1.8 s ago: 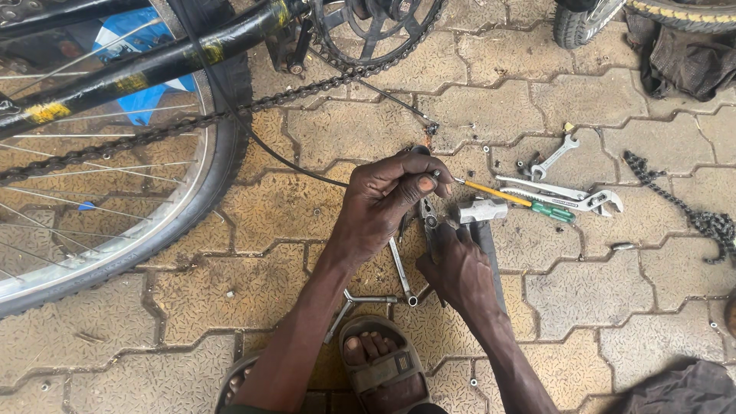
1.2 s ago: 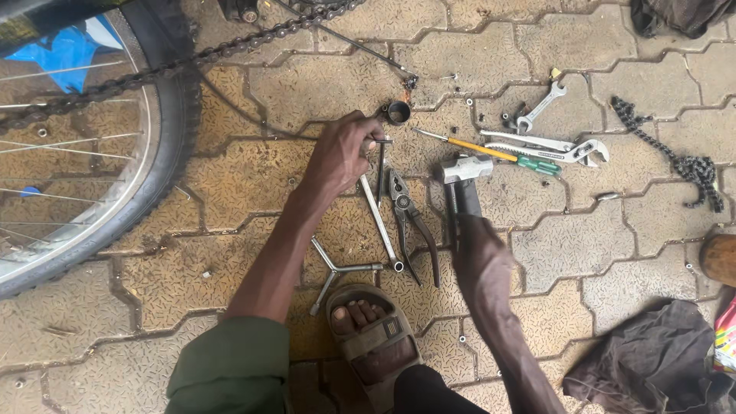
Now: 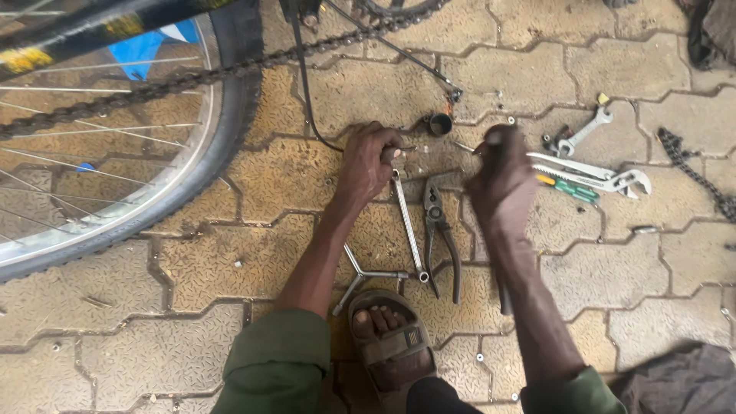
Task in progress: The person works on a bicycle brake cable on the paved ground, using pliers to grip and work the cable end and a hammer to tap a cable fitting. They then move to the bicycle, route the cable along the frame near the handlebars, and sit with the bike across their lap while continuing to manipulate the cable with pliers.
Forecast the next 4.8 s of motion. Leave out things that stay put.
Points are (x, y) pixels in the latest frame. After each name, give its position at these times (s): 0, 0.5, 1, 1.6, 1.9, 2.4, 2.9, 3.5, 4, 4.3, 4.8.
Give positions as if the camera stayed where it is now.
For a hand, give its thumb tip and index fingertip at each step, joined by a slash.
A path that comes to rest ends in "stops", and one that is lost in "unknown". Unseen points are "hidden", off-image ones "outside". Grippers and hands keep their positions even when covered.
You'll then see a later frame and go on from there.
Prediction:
hammer: (504, 293) (504, 293) (504, 293) (504, 293) (503, 208) (547, 103) (668, 66) (491, 147) outside (479, 143) (479, 144)
steel chisel: hidden (439, 146) (428, 138) (415, 131) (423, 136) (429, 135) (426, 133) (419, 131) (429, 126) (425, 134) (420, 134)
left hand: (390, 149)/(398, 146) (390, 146)/(401, 149) (393, 150)/(411, 143) (420, 139)/(419, 136) (423, 139)/(420, 136) (428, 149)/(425, 141) (425, 142)/(421, 137) (417, 139)/(420, 140) (422, 143)/(426, 137) stops
right hand: (489, 142)/(488, 136) (457, 140)/(464, 132) (448, 132)/(447, 124) (482, 177)/(500, 154) (487, 224)/(505, 213) (499, 135)/(531, 99) (564, 136)/(565, 118) (488, 165)/(494, 163) (615, 121)/(604, 83) (475, 166)/(490, 164) (472, 161)/(485, 155)

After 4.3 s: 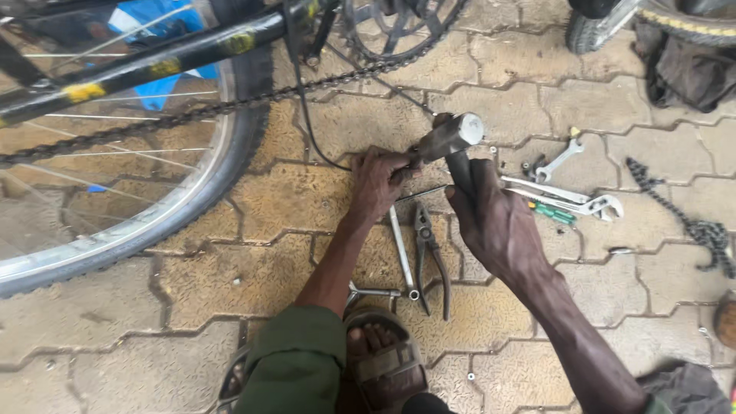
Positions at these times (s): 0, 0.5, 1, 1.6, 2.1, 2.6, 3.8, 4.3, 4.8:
black brake cable: (312, 138) (313, 139) (310, 141) (292, 126) (257, 136) (272, 127) (236, 140) (235, 137) (228, 134)
combination pliers: (428, 248) (428, 248) (428, 248) (428, 248) (428, 248) (428, 248) (424, 238) (425, 242) (485, 241)
hammer: (459, 164) (457, 166) (481, 237) (487, 309) stops
steel chisel: (414, 159) (410, 159) (393, 139) (421, 117) stops
left hand: (415, 173)/(418, 164) (415, 169)/(416, 165) (404, 148)/(395, 152) (412, 175)/(410, 166) (437, 171)/(441, 161) (432, 175)/(436, 166) (438, 165)/(439, 154) (441, 170)/(441, 155) (436, 172)/(436, 161)
right hand: (460, 189)/(474, 187) (458, 184)/(469, 179) (476, 238)/(487, 245) (417, 178)/(419, 170) (451, 184)/(451, 176) (446, 190)/(449, 183) (416, 271)/(436, 252) (416, 279)/(436, 247) (494, 278)/(457, 249)

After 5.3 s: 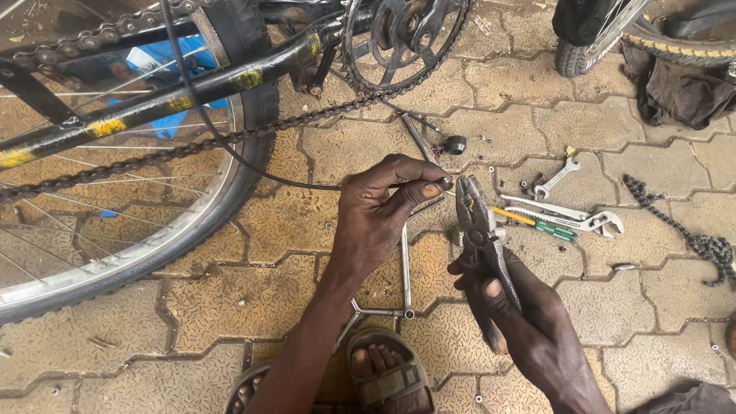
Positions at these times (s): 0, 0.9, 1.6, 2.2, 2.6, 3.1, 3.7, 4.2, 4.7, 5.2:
black brake cable: (237, 158) (206, 174) (262, 159) (253, 165) (231, 170) (216, 183) (221, 179) (219, 182) (221, 183) (236, 183)
combination pliers: (483, 251) (487, 241) (470, 249) (479, 232) (478, 218) (475, 215) (470, 219) (476, 220) stops
left hand: (435, 190)/(439, 177) (432, 193)/(444, 185) (435, 198)/(434, 187) (438, 192)/(442, 177) (446, 195)/(450, 180) (452, 195)/(453, 179) (451, 200)/(452, 184) (443, 208)/(456, 185) (454, 204)/(456, 190) (452, 207)/(456, 194)
right hand: (488, 282)/(467, 260) (490, 281)/(505, 221) (466, 281)/(448, 265) (481, 261)/(457, 237) (471, 246)/(462, 233) (463, 240)/(459, 225) (459, 245)/(445, 238) (455, 242)/(449, 251) (462, 238)/(457, 238) (456, 241)/(450, 245)

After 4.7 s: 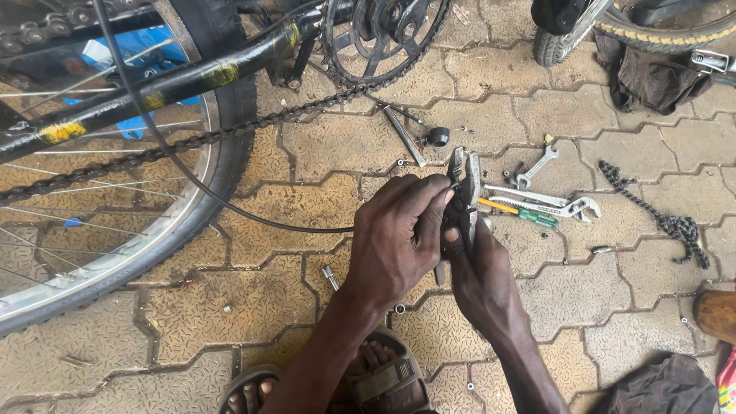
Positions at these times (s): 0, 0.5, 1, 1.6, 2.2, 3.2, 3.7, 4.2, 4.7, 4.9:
black brake cable: (199, 184) (215, 184) (212, 182) (225, 171) (213, 175) (213, 185) (208, 183) (218, 186) (210, 182) (212, 182)
combination pliers: (462, 207) (462, 208) (462, 213) (466, 217) (470, 213) (473, 210) (468, 212) (463, 212) (466, 216) (476, 212)
left hand: (443, 197)/(444, 183) (440, 199)/(444, 186) (437, 200)/(445, 189) (433, 195)/(445, 184) (441, 199)/(445, 186) (455, 205)/(457, 193) (449, 205)/(454, 197) (445, 205)/(448, 192) (434, 198)/(447, 189) (426, 189)/(436, 175)
right hand: (450, 229)/(445, 230) (444, 233)/(437, 236) (434, 223)/(434, 243) (445, 239)/(441, 263) (449, 233)/(444, 241) (454, 231)/(460, 216) (451, 236)/(453, 224) (436, 242)/(439, 254) (430, 238)/(432, 248) (434, 241)/(438, 228)

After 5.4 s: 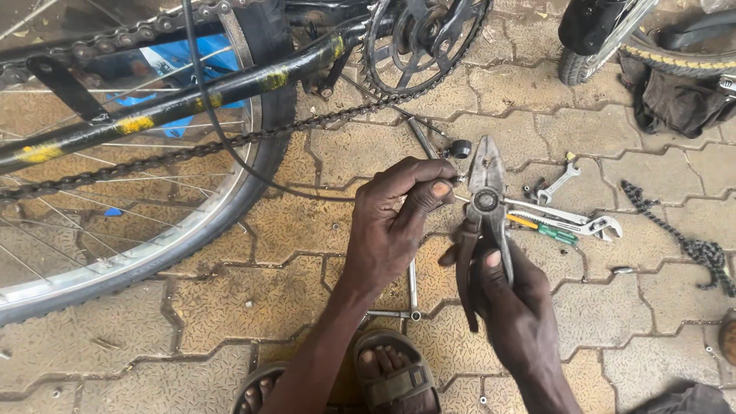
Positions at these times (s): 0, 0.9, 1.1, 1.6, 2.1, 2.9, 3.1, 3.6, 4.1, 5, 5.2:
black brake cable: (244, 166) (227, 181) (228, 181) (235, 177) (268, 180) (228, 177) (225, 174) (196, 180) (172, 178) (199, 156) (198, 157)
combination pliers: (484, 216) (480, 207) (478, 205) (479, 213) (479, 208) (469, 208) (470, 207) (474, 209) (470, 214) (459, 217) (460, 218)
left hand: (444, 188)/(451, 173) (453, 190)/(458, 184) (455, 189)/(462, 191) (454, 190)/(459, 198) (453, 189)/(461, 194) (428, 184)/(444, 179) (432, 182)/(445, 178) (423, 195)/(446, 178) (434, 202)/(451, 181) (410, 169)/(419, 156) (413, 172)/(423, 158)
right hand: (484, 256)/(463, 232) (474, 245)/(465, 227) (473, 242)/(468, 216) (467, 241)/(467, 222) (451, 238)/(469, 234) (460, 246)/(451, 235) (466, 251)/(454, 235) (468, 239)/(473, 203) (440, 246)/(450, 253) (461, 255)/(450, 242) (459, 254)/(452, 244)

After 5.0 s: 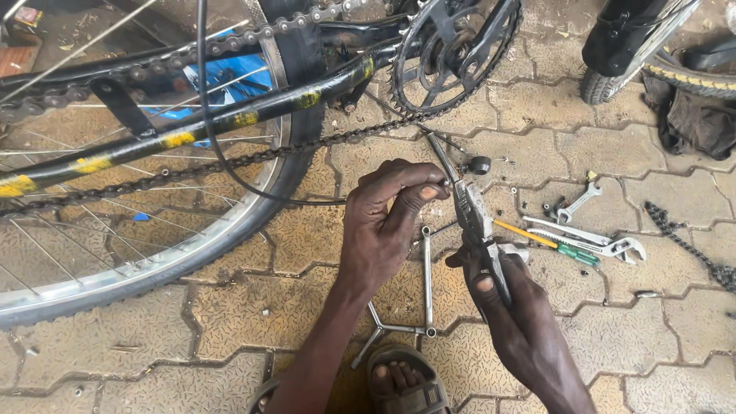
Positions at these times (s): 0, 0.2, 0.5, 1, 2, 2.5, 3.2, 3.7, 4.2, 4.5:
black brake cable: (230, 170) (229, 170) (230, 171) (229, 179) (242, 177) (177, 219) (289, 210) (275, 173) (311, 185) (331, 179)
combination pliers: (478, 236) (480, 236) (487, 236) (490, 241) (493, 254) (481, 221) (475, 241) (471, 295) (464, 357) hidden
long silver ring wrench: (428, 281) (428, 281) (428, 281) (428, 281) (428, 281) (428, 281) (428, 281) (428, 281) (432, 279) (440, 324)
left hand: (433, 187)/(442, 175) (435, 191)/(446, 176) (436, 191)/(448, 178) (442, 201)/(451, 192) (447, 202)/(463, 198) (440, 225)/(420, 189) (427, 205)/(440, 196) (437, 207)/(444, 197) (416, 209)/(426, 204) (402, 215)/(414, 212)
right hand: (481, 274)/(469, 260) (479, 273)/(471, 262) (486, 272)/(475, 256) (488, 271)/(505, 221) (470, 288)/(480, 282) (520, 246)/(515, 228) (482, 276)/(472, 265) (478, 319)/(478, 314) (424, 271)/(439, 263) (428, 292)/(429, 293)

